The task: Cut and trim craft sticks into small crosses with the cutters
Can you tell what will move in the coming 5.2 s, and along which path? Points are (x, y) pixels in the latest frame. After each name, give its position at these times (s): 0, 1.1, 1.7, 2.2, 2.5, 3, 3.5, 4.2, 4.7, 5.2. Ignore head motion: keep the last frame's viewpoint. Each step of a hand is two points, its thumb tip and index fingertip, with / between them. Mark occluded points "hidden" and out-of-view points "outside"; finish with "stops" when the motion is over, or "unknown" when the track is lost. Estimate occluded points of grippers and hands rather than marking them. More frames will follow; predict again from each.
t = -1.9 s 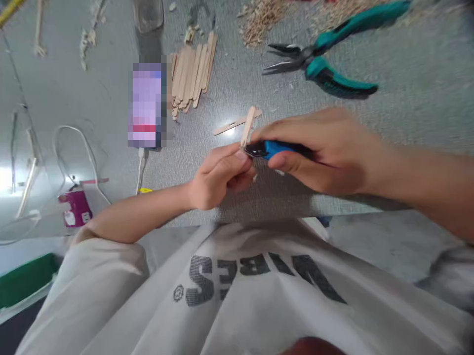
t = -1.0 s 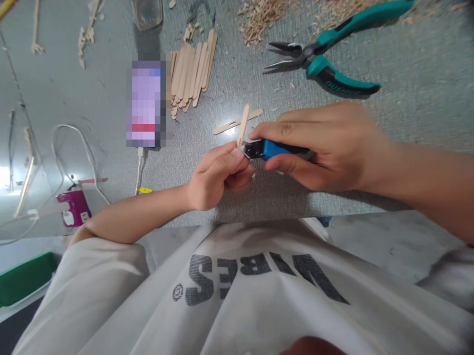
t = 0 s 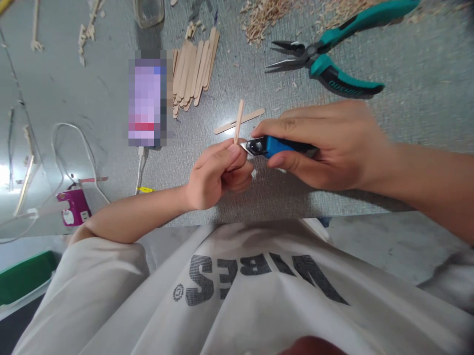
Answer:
notched wooden craft stick: (237, 133) (240, 136) (239, 134) (237, 133) (234, 129) (237, 132) (244, 140) (241, 143) (241, 141) (235, 132)
left hand: (251, 141)/(222, 167) (249, 149)/(232, 176) (245, 145)/(230, 171) (248, 136)/(226, 168) (246, 130)/(226, 166) (247, 138)/(228, 166) (253, 153)/(231, 176) (268, 179)/(237, 170) (267, 171)/(240, 168) (264, 152)/(231, 162)
right hand: (265, 167)/(243, 143) (258, 159)/(241, 138) (259, 164)/(246, 131) (257, 156)/(243, 130) (254, 157)/(244, 129) (257, 153)/(241, 145) (258, 161)/(237, 159) (260, 171)/(238, 156) (261, 166)/(236, 151) (258, 154)/(244, 147)

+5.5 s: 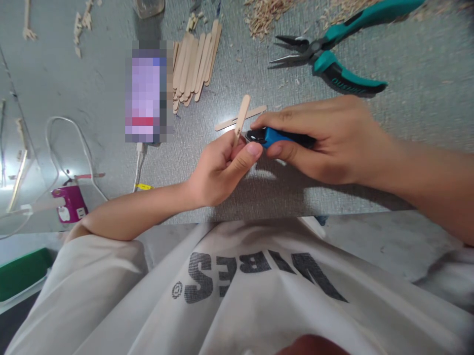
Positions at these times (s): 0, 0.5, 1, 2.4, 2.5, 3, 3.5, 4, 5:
blue-handled cutters: (278, 137) (278, 138) (277, 139) (280, 136) (279, 136) (280, 135) (279, 120) (307, 113) (296, 131)
notched wooden craft stick: (238, 128) (239, 128) (240, 129) (243, 128) (243, 127) (241, 123) (249, 157) (244, 129) (261, 139)
left hand: (269, 145)/(234, 160) (271, 142)/(234, 160) (269, 141)/(234, 162) (248, 148)/(233, 165) (247, 142)/(233, 164) (247, 131)/(237, 161) (249, 162)/(240, 179) (255, 138)/(240, 164) (272, 147)/(254, 168)
right hand: (260, 148)/(242, 139) (259, 149)/(242, 138) (258, 152)/(243, 136) (262, 149)/(240, 139) (262, 148)/(242, 138) (263, 148)/(247, 135) (263, 134)/(256, 128) (258, 134)/(263, 127) (268, 145)/(273, 152)

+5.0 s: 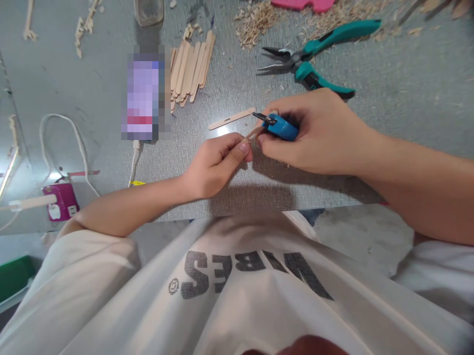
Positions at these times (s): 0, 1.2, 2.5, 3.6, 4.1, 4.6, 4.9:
blue-handled cutters: (280, 126) (260, 146) stops
notched wooden craft stick: (250, 136) (201, 110) (231, 113) (238, 120) (245, 134) (245, 132) (239, 129)
slotted wooden craft stick: (233, 118) (230, 125) (237, 123) (233, 130) (237, 144) (241, 144) (234, 139)
left hand: (260, 140)/(245, 163) (198, 106)/(199, 141) (222, 115)/(225, 140) (235, 124)/(230, 146) (246, 143)/(238, 157) (244, 146)/(234, 157) (242, 142)/(229, 155)
right hand: (258, 143)/(262, 148) (239, 120)/(240, 122) (244, 127)/(258, 127) (241, 130)/(243, 136) (246, 139)/(249, 140) (236, 144)/(251, 150) (234, 143)/(257, 148)

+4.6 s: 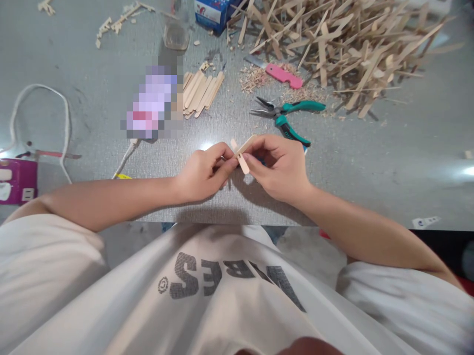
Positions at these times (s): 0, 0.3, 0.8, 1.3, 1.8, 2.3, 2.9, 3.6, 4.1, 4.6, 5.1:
blue-handled cutters: (262, 162) (262, 162) (262, 162) (262, 162) (262, 162) (262, 162) (262, 162) (262, 162) (260, 160) (268, 132) (260, 142)
notched wooden craft stick: (240, 150) (236, 147) (234, 138) (234, 137) (237, 148) (241, 149) (246, 154) (245, 155) (234, 137) (227, 131) (230, 133)
slotted wooden craft stick: (240, 157) (236, 152) (230, 142) (231, 142) (241, 151) (240, 152) (244, 157) (247, 156) (232, 140) (227, 135) (227, 138)
left hand: (237, 161)/(227, 168) (237, 157)/(223, 166) (242, 146)/(225, 160) (242, 145)/(225, 160) (248, 153)/(230, 164) (249, 158)/(231, 167) (249, 164)/(236, 173) (255, 169)/(235, 173) (242, 142)/(234, 157) (236, 136)/(228, 151) (238, 139)/(228, 154)
right hand: (232, 158)/(242, 165) (231, 156)/(247, 165) (241, 150)/(240, 145) (240, 148)/(238, 151) (240, 152)/(239, 152) (239, 155)/(245, 164) (234, 159)/(246, 167) (244, 156)/(252, 167) (248, 168)/(252, 153) (263, 145)/(261, 130) (259, 154)/(250, 141)

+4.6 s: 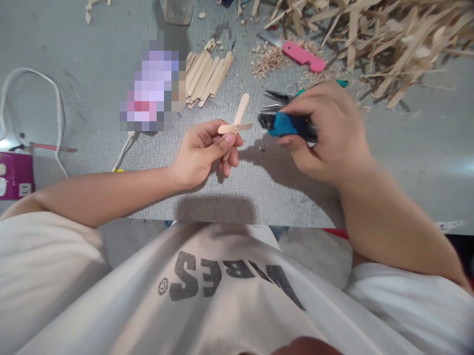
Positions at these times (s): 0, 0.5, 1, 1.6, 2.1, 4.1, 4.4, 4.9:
blue-handled cutters: (284, 124) (276, 137) (271, 138) (263, 144) (263, 143) (307, 114) (309, 104) (308, 105)
notched wooden craft stick: (236, 123) (239, 125) (236, 125) (233, 125) (233, 121) (249, 126) (243, 127) (236, 115)
slotted wooden craft stick: (236, 128) (235, 132) (233, 130) (232, 128) (233, 126) (246, 132) (250, 119) (232, 115)
left hand: (247, 130)/(236, 146) (250, 133)/(236, 150) (250, 133)/(234, 151) (248, 128)/(229, 150) (248, 125)/(228, 149) (262, 137)/(238, 152) (241, 135)/(234, 142) (220, 119)/(216, 118)
right hand: (277, 139)/(274, 121) (271, 150)/(261, 135) (267, 147)/(251, 141) (259, 152)/(246, 151) (261, 153)/(241, 137) (268, 126)/(266, 125) (271, 116)/(274, 117) (276, 115)/(274, 115)

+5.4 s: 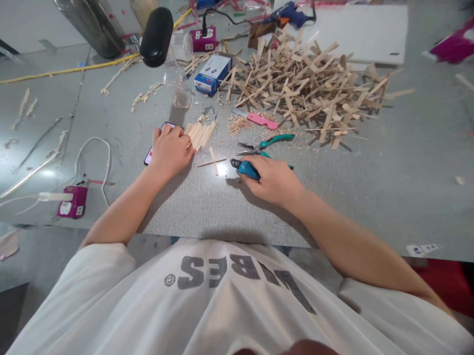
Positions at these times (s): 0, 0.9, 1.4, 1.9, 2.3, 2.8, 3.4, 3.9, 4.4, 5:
blue-handled cutters: (247, 169) (261, 154) (267, 147) (272, 143) (275, 143) (270, 147) (271, 148) (280, 145) (285, 143) (277, 148)
plain wooden craft stick: hidden (220, 196) (225, 180) (243, 180) (234, 182) (226, 189) (225, 197) (240, 200) (248, 168) (226, 188)
left hand: (193, 148)/(191, 147) (210, 202)/(211, 200) (210, 183)/(211, 186) (224, 180)/(228, 182) (220, 192)/(229, 186) (218, 196)/(230, 184) (207, 192)/(211, 192) (229, 199)/(223, 203) (233, 179)/(232, 179) (215, 201)/(220, 192)
right hand: (242, 176)/(236, 167) (245, 161)/(248, 162) (245, 152)/(254, 158) (250, 150)/(258, 154) (251, 148)/(261, 157) (249, 151)/(258, 159) (251, 151)/(258, 160) (258, 147)/(264, 157) (259, 144)/(266, 152) (254, 150)/(263, 161)

